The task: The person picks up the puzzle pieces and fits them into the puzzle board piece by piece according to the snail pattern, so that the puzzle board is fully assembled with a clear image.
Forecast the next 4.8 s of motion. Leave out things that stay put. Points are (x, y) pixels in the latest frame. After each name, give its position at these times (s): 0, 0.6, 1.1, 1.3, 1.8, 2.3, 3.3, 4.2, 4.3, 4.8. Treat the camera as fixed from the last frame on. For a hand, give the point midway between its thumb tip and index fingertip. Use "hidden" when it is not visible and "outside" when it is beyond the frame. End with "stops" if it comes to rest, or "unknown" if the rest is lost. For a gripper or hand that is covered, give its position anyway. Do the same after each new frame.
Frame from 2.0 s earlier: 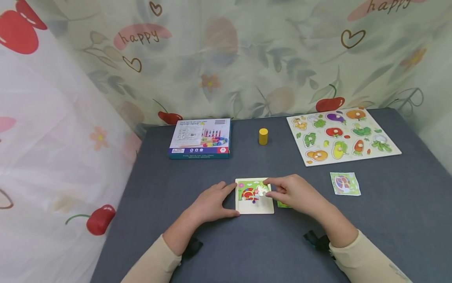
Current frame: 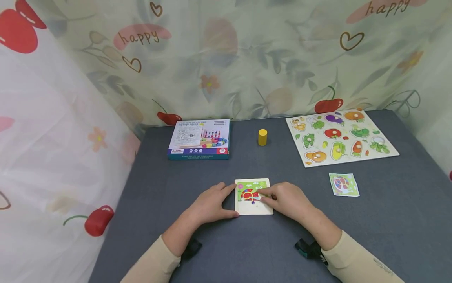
green corner jigsaw piece with shell edge: (282, 205) (282, 205) (282, 205) (282, 205) (282, 205) (282, 205) (282, 203) (282, 200) (283, 200) (284, 191)
right hand: (259, 194) (258, 194) (259, 190) (261, 189) (273, 188) (281, 198) (280, 201) (280, 199) (281, 199) (281, 192)

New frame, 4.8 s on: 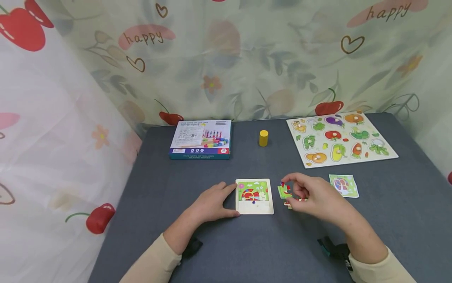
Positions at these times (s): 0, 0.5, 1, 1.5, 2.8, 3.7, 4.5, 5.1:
green corner jigsaw piece with shell edge: (285, 191) (275, 187) (260, 189) (247, 197) (245, 203) (243, 206) stops
right hand: (282, 192) (274, 187) (257, 189) (244, 195) (243, 202) stops

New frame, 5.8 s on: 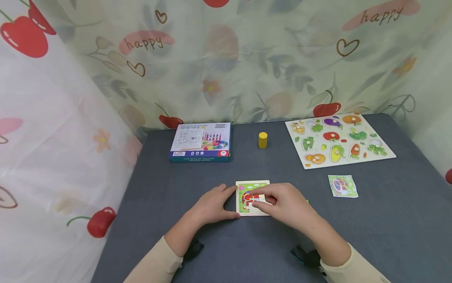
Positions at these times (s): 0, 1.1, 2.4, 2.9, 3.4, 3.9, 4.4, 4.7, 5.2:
jigsaw piece with red and purple shell: (293, 204) (293, 204) (293, 203) (296, 198) (301, 188) (288, 182) (268, 188) (260, 196) (254, 202)
right hand: (250, 197) (288, 193) (291, 203) (295, 199) (301, 192) (288, 185) (269, 190) (261, 196) (255, 203)

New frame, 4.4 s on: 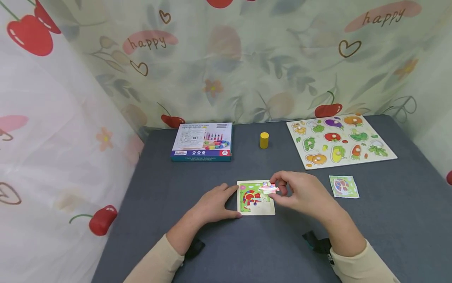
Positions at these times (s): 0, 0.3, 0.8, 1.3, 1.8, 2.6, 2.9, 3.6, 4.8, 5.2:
jigsaw piece with red and purple shell: (269, 188) (261, 195) (255, 202) (254, 205) stops
right hand: (270, 190) (262, 196) (256, 203) (257, 205) (256, 207) (254, 207) (256, 209) (278, 202) (302, 203) (302, 203)

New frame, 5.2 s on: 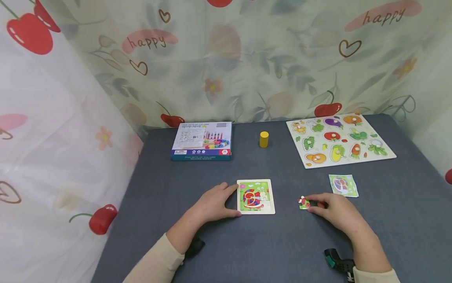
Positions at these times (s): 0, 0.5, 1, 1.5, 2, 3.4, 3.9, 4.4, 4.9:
green corner jigsaw piece with red patches: (304, 204) (306, 200) (302, 192) (288, 190) (272, 196) (267, 204) (266, 205) (266, 206) hidden
right hand: (302, 202) (304, 199) (302, 193) (289, 191) (274, 196) (263, 201) stops

